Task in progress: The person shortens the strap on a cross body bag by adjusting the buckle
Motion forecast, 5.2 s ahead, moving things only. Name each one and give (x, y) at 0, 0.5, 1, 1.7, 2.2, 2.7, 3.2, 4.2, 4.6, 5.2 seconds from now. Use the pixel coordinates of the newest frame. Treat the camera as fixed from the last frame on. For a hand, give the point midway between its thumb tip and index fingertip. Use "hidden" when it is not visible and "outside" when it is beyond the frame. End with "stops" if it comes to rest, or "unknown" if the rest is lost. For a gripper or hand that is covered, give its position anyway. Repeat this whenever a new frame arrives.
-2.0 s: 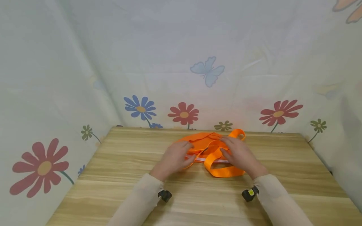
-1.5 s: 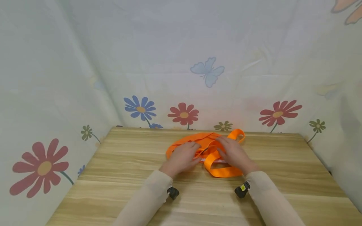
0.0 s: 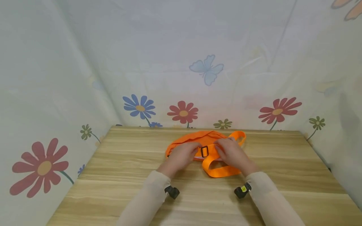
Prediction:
left hand: (197, 148) (198, 148) (201, 155) (198, 153) (199, 154) (197, 154) (196, 153) (195, 154) (194, 153) (197, 155)
right hand: (209, 145) (208, 153) (207, 155) (205, 156) (204, 157) (204, 158) (206, 158) (205, 160) (204, 158) (201, 158)

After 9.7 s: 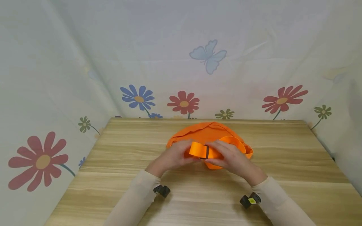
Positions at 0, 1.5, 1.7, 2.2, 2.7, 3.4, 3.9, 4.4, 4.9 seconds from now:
left hand: (196, 154) (174, 152) (171, 152) (164, 151) (180, 153) (198, 152) stops
right hand: (201, 153) (206, 152) (206, 153) (206, 153) (204, 153) (204, 154) (209, 153) stops

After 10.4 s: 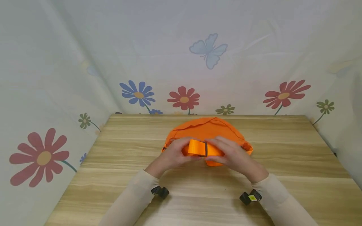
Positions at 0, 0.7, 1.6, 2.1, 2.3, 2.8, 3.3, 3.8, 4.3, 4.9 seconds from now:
left hand: (196, 151) (195, 153) (183, 152) (174, 154) (170, 153) (175, 154) (197, 152) (194, 150) (192, 148) (193, 146)

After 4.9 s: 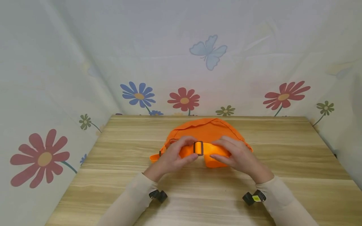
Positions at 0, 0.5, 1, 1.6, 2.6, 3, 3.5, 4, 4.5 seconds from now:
right hand: (207, 151) (204, 152) (204, 151) (206, 150) (199, 151) (206, 150) (204, 151) (199, 151) (197, 151)

